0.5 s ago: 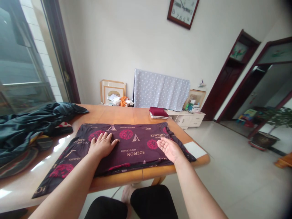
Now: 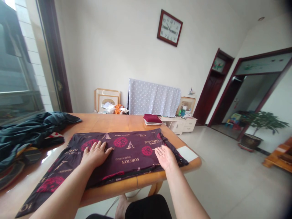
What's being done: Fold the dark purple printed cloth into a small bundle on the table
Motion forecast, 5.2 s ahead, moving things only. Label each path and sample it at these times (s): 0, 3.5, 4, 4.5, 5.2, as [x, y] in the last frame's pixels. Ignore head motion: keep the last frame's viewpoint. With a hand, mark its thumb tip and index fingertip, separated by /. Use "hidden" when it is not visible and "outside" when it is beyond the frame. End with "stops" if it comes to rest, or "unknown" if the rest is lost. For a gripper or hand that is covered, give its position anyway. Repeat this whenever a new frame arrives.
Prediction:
left hand: [112, 149]/[106, 143] [79, 159]/[79, 152] [79, 152]/[76, 155] [63, 149]/[67, 145] [88, 141]/[84, 143]

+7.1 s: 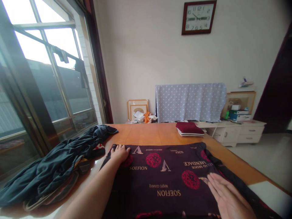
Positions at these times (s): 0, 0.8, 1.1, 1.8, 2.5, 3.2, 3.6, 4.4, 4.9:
left hand: [130, 147]/[127, 148] [151, 151]/[148, 144] [158, 153]/[153, 147] [171, 153]/[165, 146] [141, 190]/[150, 179] [137, 202]/[140, 188] outside/[155, 203] outside outside
right hand: [218, 184]/[215, 177] [217, 180]/[214, 174] [218, 180]/[215, 173] [221, 178]/[217, 172] [228, 179]/[226, 176] [236, 197]/[231, 191] [224, 205]/[220, 201] outside/[189, 217] outside/[190, 218]

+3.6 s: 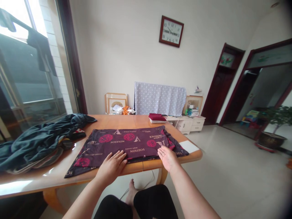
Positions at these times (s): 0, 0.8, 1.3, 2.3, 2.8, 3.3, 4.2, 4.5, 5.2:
left hand: [126, 162]/[128, 155] [132, 158]/[134, 159] [131, 164]/[134, 162] [134, 169]/[135, 161] [134, 170]/[135, 161] [130, 171]/[133, 167] [115, 171]/[118, 162] [114, 172]/[118, 163] [93, 170]/[93, 161]
right hand: [162, 147]/[161, 147] [148, 156]/[146, 156] [149, 163]/[146, 156] [149, 165]/[149, 156] [154, 163]/[154, 154] [154, 165]/[155, 155] [150, 162]/[152, 153] [129, 174]/[131, 159] unknown

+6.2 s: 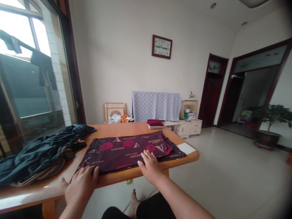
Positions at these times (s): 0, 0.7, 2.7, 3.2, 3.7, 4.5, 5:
dark purple printed cloth: [130, 152] [130, 152] [133, 147] [129, 151] [119, 149] [107, 160] [105, 160]
left hand: [97, 168]/[97, 166] [131, 155]/[131, 156] [164, 147]/[163, 143] [158, 145]/[160, 142] [133, 146]/[137, 142] [86, 167]/[92, 160] [78, 171]/[83, 162]
right hand: [139, 163]/[141, 154] [153, 156]/[153, 152] unknown

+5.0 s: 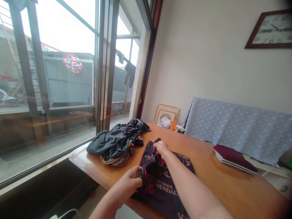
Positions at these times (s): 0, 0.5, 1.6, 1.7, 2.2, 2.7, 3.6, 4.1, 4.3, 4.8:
dark purple printed cloth: [164, 179] [165, 181] [207, 193] [208, 192] [210, 196] [212, 197] [208, 196] [212, 198] [208, 196] [202, 191]
left hand: [144, 185]/[148, 173] [142, 179]/[143, 169] [182, 185]/[175, 175] [178, 186]/[177, 175] [169, 167]/[167, 163] [175, 176]/[168, 178] [174, 178]/[165, 178] [186, 161]/[182, 161] [188, 158]/[186, 160] [185, 159]/[186, 158]
right hand: [153, 146]/[154, 146] [165, 148]/[164, 145] [250, 214]/outside outside outside outside outside outside outside [233, 177]/[236, 182]

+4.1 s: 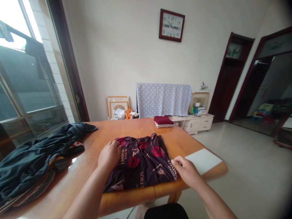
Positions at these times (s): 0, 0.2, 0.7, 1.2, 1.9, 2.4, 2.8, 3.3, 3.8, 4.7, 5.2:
left hand: [120, 146]/[120, 147] [127, 141]/[127, 143] [128, 142]/[130, 141] [130, 142]/[131, 140] [133, 143]/[133, 141] stops
right hand: [173, 161]/[175, 167] [169, 155]/[171, 160] [158, 138]/[160, 140] [154, 135]/[155, 137] [162, 134]/[162, 137] [159, 142]/[163, 144] [161, 140]/[161, 141] [162, 142]/[164, 138] [162, 150]/[164, 141] [167, 161]/[169, 165] [174, 163]/[176, 165]

